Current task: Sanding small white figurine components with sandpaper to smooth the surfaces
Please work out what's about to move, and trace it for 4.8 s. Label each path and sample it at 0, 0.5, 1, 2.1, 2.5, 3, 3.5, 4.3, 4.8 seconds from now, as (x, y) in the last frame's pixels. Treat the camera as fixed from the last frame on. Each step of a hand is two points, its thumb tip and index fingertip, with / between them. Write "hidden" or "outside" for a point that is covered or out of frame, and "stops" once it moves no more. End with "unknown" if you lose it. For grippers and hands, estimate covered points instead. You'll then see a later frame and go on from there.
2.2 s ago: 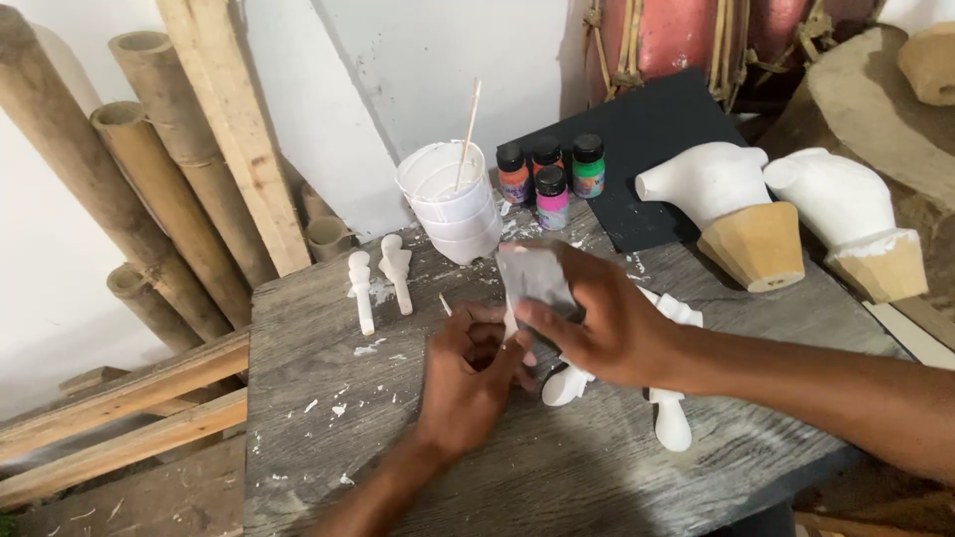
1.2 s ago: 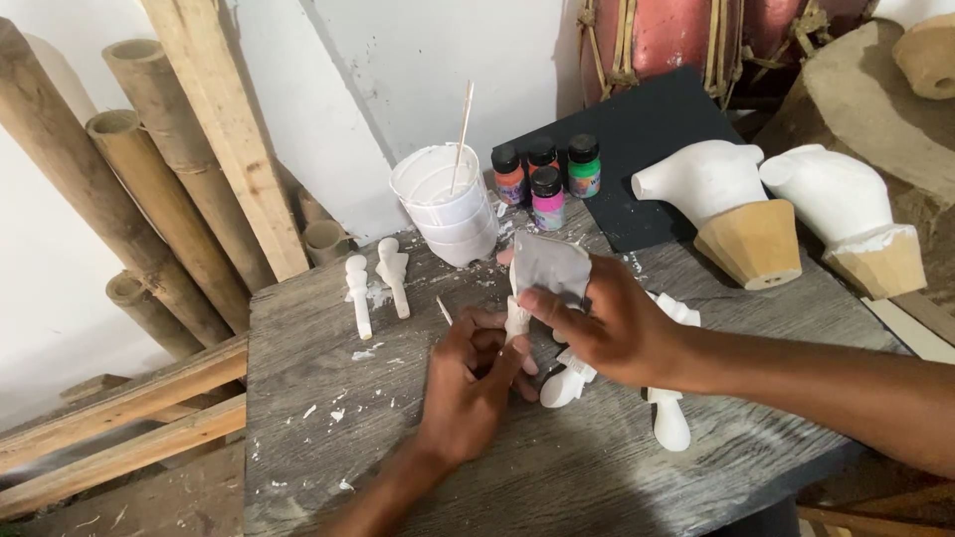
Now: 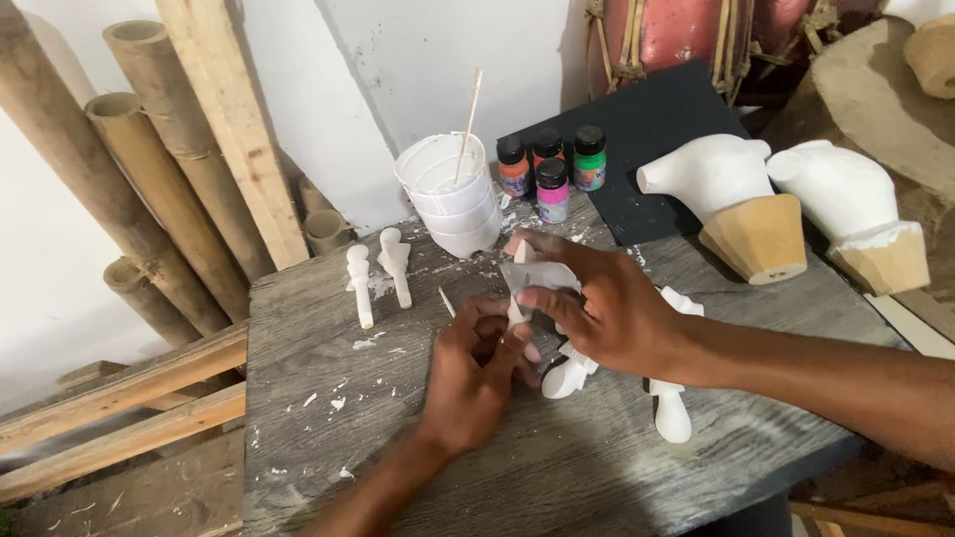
gray folded sandpaper: (540, 277) (561, 245) (545, 275) (565, 238) (575, 229) (551, 284) (568, 272) (594, 225) (590, 227)
white figurine arm piece with rounded end: (518, 309) (525, 307) (512, 306) (520, 302) (520, 303) (505, 294) (510, 297) (500, 292) (479, 299)
left hand: (526, 328)/(519, 320) (524, 327)/(526, 320) (518, 322)/(522, 313) (512, 321)/(523, 309) (512, 322)/(528, 311) (499, 318)/(518, 297) (498, 322)/(519, 305) (495, 313)/(498, 289) (465, 310)/(493, 292)
right hand: (528, 294)/(517, 239) (537, 269)/(574, 308) (522, 303)/(512, 243) (533, 260)/(523, 247) (541, 261)/(538, 260) (514, 308)/(520, 255) (527, 296)/(524, 272) (546, 245)/(566, 271) (551, 243)/(538, 247)

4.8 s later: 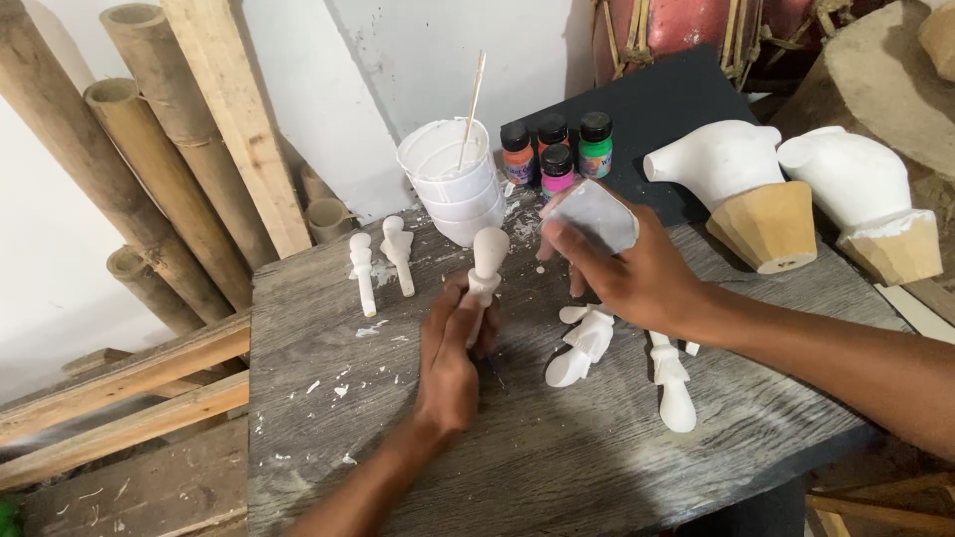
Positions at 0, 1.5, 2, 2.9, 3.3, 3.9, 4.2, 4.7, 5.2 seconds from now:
gray folded sandpaper: (595, 215) (575, 253) (560, 271) (557, 284) (569, 281) (569, 261) (556, 294) (554, 294) (565, 287)
white figurine arm piece with rounded end: (482, 288) (503, 291) (511, 304) (516, 303) (521, 306) (518, 305) (517, 311) stops
left hand: (467, 300)/(496, 282) (506, 302)/(489, 268) (533, 324)/(502, 278) (532, 324)/(508, 275) (538, 318)/(520, 273) (533, 320)/(513, 277) (537, 322)/(509, 282) (547, 332)/(511, 296) (545, 327)/(508, 297)
right hand: (555, 231)/(542, 235) (540, 265)/(552, 279) (518, 281)/(544, 278) (511, 295)/(545, 294) (523, 287)/(518, 255) (515, 273)/(554, 283) (510, 296)/(547, 306) (515, 299)/(551, 298) (517, 307)/(518, 290)

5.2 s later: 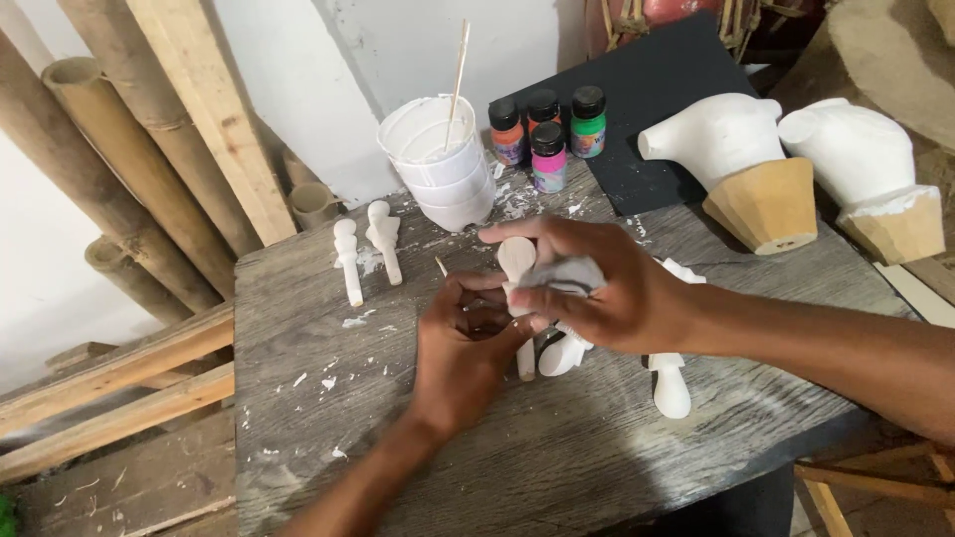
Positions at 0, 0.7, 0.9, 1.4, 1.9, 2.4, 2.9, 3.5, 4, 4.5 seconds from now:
gray folded sandpaper: (564, 274) (560, 254) (551, 286) (547, 289) (543, 290) (548, 283) (552, 248) (568, 245) (537, 275) (544, 251)
white figurine arm piece with rounded end: (519, 303) (521, 307) (519, 305) (518, 307) (516, 305) (519, 306) (519, 300) (482, 274) (499, 281) (508, 295)
left hand: (542, 315)/(504, 284) (546, 319)/(506, 287) (541, 317)/(504, 287) (535, 313)/(500, 287) (539, 315)/(498, 286) (545, 315)/(509, 285) (533, 301)/(509, 270) (484, 279)/(473, 258) (495, 282)/(498, 259) (495, 283)/(498, 265)
right hand: (513, 297)/(514, 278) (504, 293)/(523, 300) (507, 298)/(543, 290) (510, 298)/(544, 292) (511, 299)/(537, 291) (501, 292)/(542, 294) (508, 257)/(531, 264) (534, 251)/(546, 250) (513, 279)/(521, 286) (520, 279)/(517, 282)

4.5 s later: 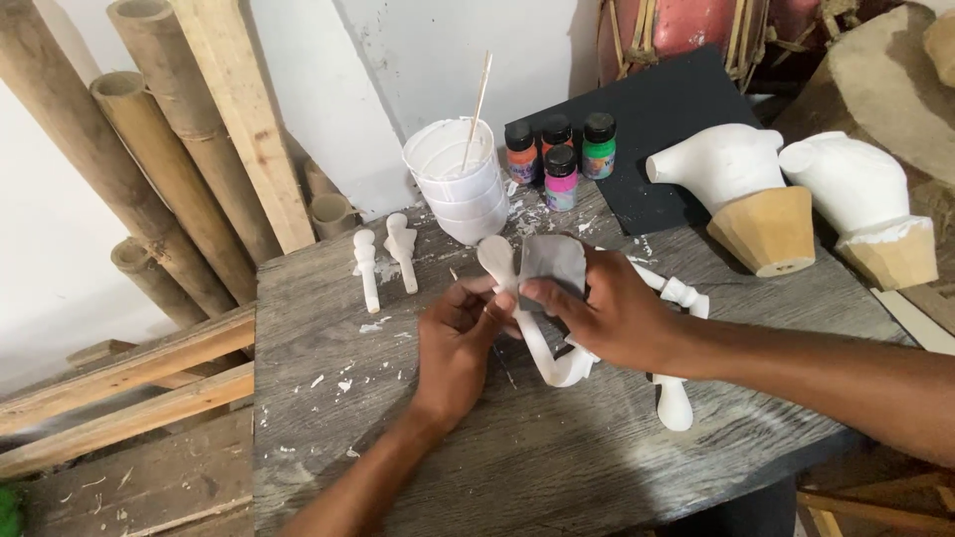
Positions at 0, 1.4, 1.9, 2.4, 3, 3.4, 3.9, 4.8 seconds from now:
right hand: (531, 291)/(528, 293) (521, 301)/(530, 308) (530, 291)/(544, 298) (534, 285)/(530, 278) (515, 287)/(526, 287) (512, 271)/(539, 286) (516, 275)/(527, 278) (523, 298)/(510, 274)

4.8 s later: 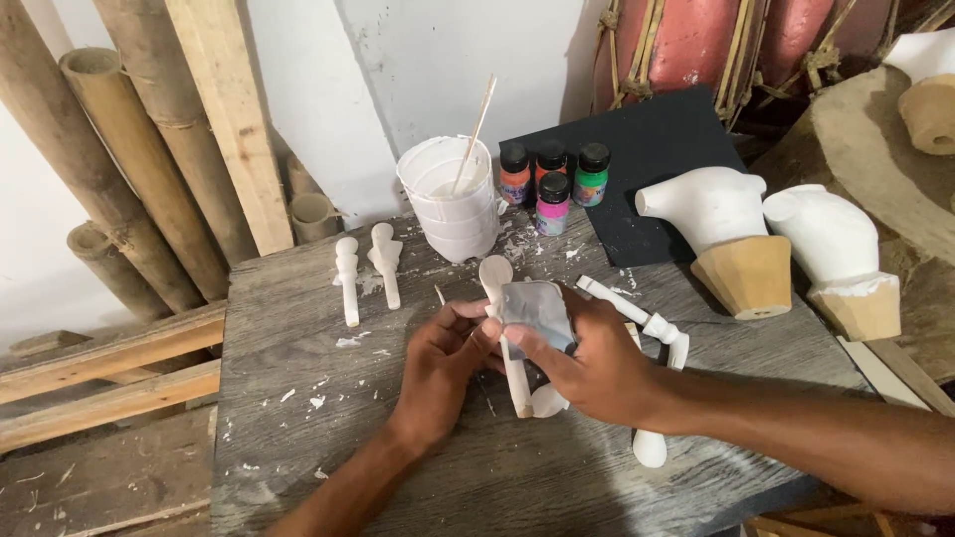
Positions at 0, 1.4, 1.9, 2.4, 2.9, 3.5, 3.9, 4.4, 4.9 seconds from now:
right hand: (513, 333)/(501, 304) (515, 324)/(505, 298) (516, 331)/(495, 312) (514, 332)/(501, 321) (517, 328)/(506, 306) (510, 331)/(493, 323) (515, 322)/(504, 309) (514, 321)/(502, 296) (515, 314)/(496, 296)

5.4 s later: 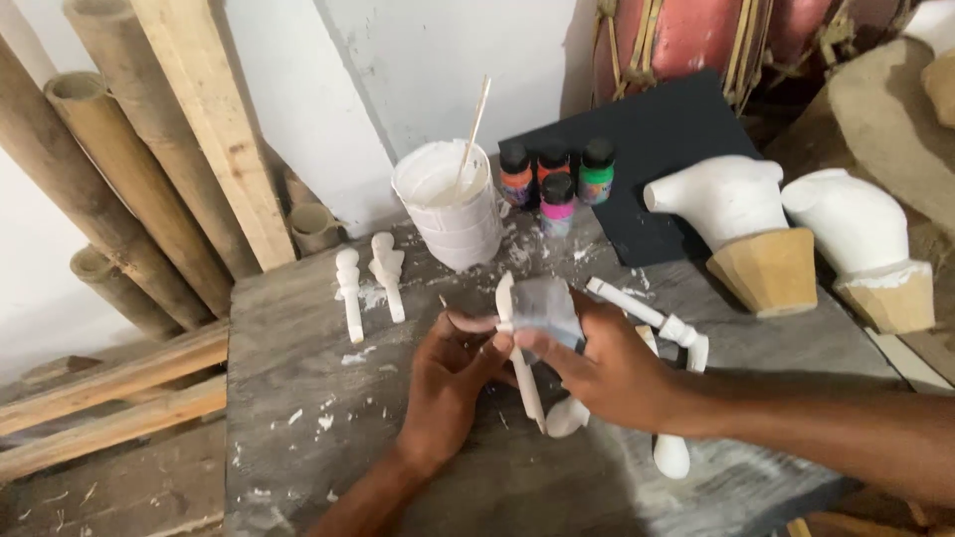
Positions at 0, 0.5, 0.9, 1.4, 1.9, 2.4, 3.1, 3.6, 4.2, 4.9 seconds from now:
gray folded sandpaper: (546, 309) (546, 301) (548, 311) (550, 304) (545, 317) (540, 321) (542, 320) (536, 325) (544, 312) (541, 321)
left hand: (502, 339)/(493, 335) (503, 338)/(515, 307) (504, 342)/(507, 317) (506, 340)/(511, 323) (505, 340)/(510, 322) (502, 343)/(506, 329) (506, 341)/(509, 336) (500, 338)/(500, 328) (501, 342)/(498, 334) (502, 344)/(499, 340)
right hand: (522, 332)/(503, 320) (520, 326)/(498, 300) (521, 335)/(502, 312) (524, 329)/(509, 302) (518, 347)/(506, 323) (516, 349)/(501, 337) (513, 346)/(493, 325) (513, 349)/(499, 332) (519, 341)/(511, 321) (523, 348)/(513, 323)

